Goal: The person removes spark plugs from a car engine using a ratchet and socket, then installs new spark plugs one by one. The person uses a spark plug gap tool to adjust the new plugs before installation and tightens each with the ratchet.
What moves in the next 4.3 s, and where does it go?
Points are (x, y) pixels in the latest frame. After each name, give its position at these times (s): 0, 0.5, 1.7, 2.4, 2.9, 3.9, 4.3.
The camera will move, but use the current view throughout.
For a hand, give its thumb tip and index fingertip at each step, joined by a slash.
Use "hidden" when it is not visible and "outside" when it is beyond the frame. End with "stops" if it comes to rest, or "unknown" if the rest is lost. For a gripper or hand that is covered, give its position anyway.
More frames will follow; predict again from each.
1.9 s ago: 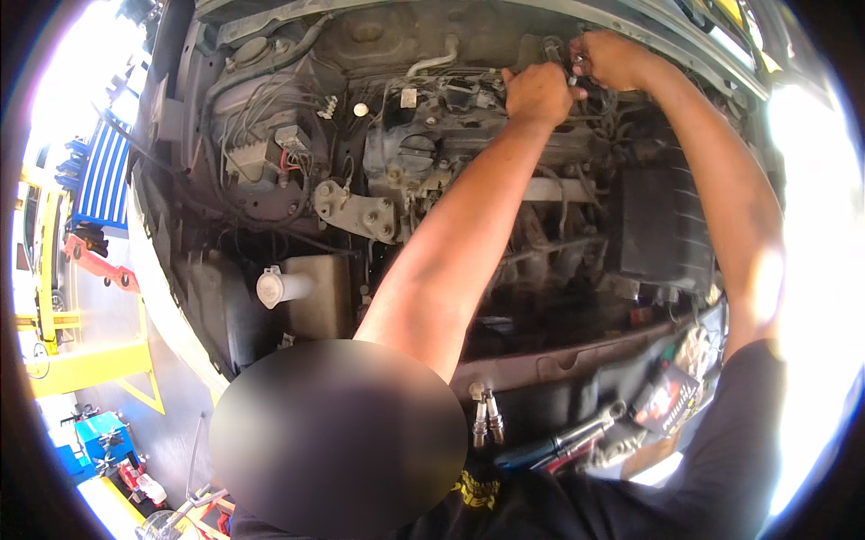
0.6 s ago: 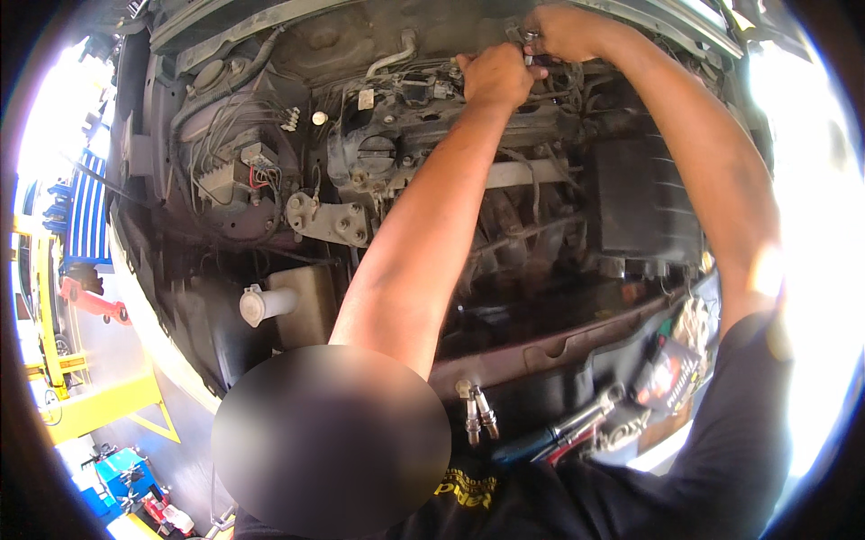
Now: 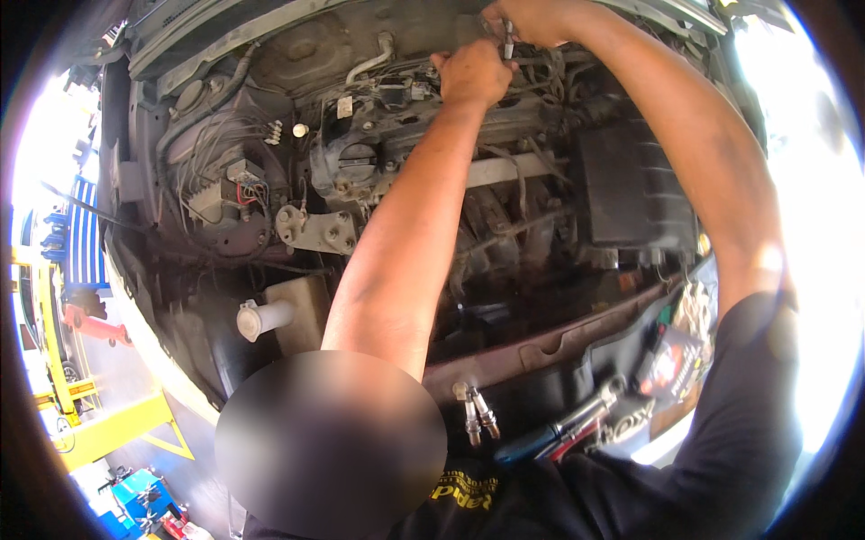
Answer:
right hand: (509, 41)/(513, 36) (518, 39)/(518, 40) (524, 42)/(520, 35) (523, 35)/(508, 36) (535, 37)/(528, 36) (508, 34)/(514, 30) (512, 34)/(516, 28)

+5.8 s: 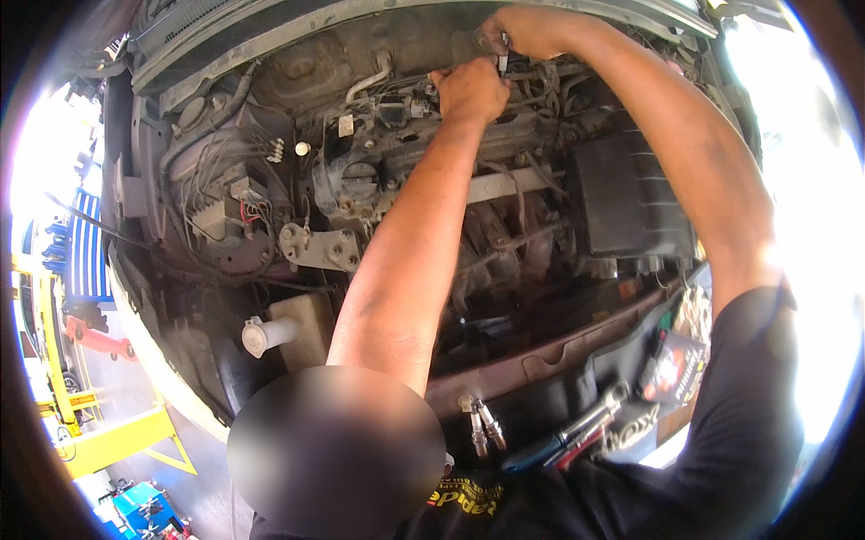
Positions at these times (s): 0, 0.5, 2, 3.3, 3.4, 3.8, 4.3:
chrome spark plug socket with extension bar: (503, 57) (493, 61) (678, 55) outside outside outside (608, 475)
used spark plug with brown threads: hidden hidden (555, 56) (562, 538) (564, 534) (515, 525) outside
left hand: (516, 85)/(490, 78) (516, 83)/(487, 80) (483, 57)/(498, 40) outside outside outside outside
right hand: (497, 51)/(491, 46) (503, 52)/(495, 50) (783, 69)/(770, 62) outside outside outside (611, 507)/(589, 504)

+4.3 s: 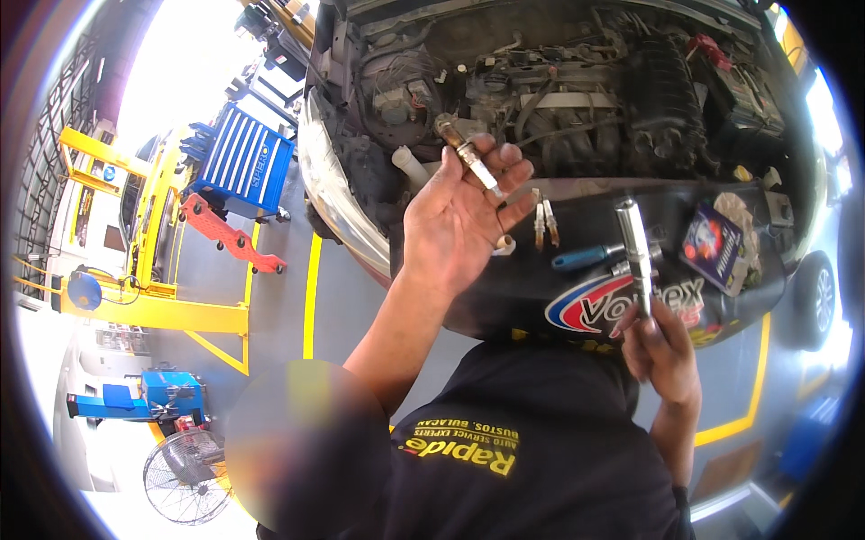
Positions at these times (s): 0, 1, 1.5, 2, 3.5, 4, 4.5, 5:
chrome spark plug socket with extension bar: (639, 263) (685, 264) (674, 251) (690, 248) (745, 276) (754, 278) (794, 325) (705, 294)
used spark plug with brown threads: (468, 154) (571, 210) (563, 226) (560, 229) (561, 218) stops
small single spark plug carton: hidden hidden hidden hidden (726, 283) (726, 280) (764, 312) (637, 318)
left hand: (439, 151)/(482, 144) (579, 221)/(563, 212) (566, 211)/(558, 211) (563, 214)/(566, 209) (686, 282)/(730, 241) (707, 292)/(731, 264) (723, 290)/(743, 249) (630, 339)/(636, 303)
right hand: (645, 318)/(624, 325) (686, 301)/(670, 304) (678, 289)/(662, 292) (692, 288)/(675, 287) (728, 303)/(737, 299) (734, 303)/(740, 300) (780, 329)/(778, 317) (669, 333)/(675, 306)

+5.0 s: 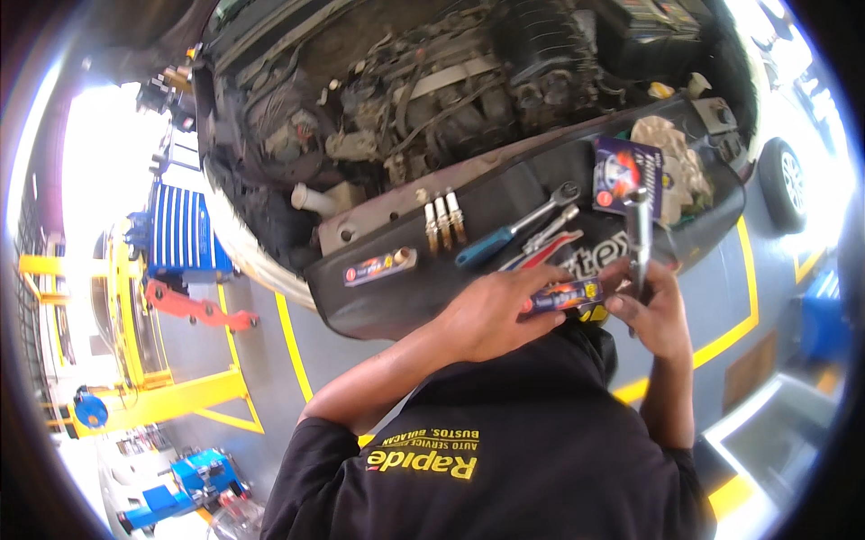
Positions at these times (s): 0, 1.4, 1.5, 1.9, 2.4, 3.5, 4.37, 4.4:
chrome spark plug socket with extension bar: (639, 246) (574, 226) (549, 220) (548, 225) (714, 197) (590, 273) (530, 316) (526, 317)
small single spark plug carton: (562, 296) (502, 243) (520, 229) (561, 259) (646, 215) (568, 225) stops
new shiny spark plug: hidden hidden hidden hidden (534, 250) (485, 269) (456, 291) (456, 290)
left hand: (560, 321)/(560, 277) (517, 272)/(519, 232) (530, 265)/(528, 224) (502, 223)/(539, 221) (525, 253)/(531, 241) (488, 285)/(483, 258) (468, 328)/(456, 291) (466, 327)/(456, 291)
right hand: (604, 302)/(607, 268) (525, 302)/(541, 247) (532, 281)/(553, 243) (566, 286)/(587, 234) (690, 222)/(684, 204) (623, 289)/(611, 260) (554, 327)/(546, 306) (550, 329)/(543, 307)

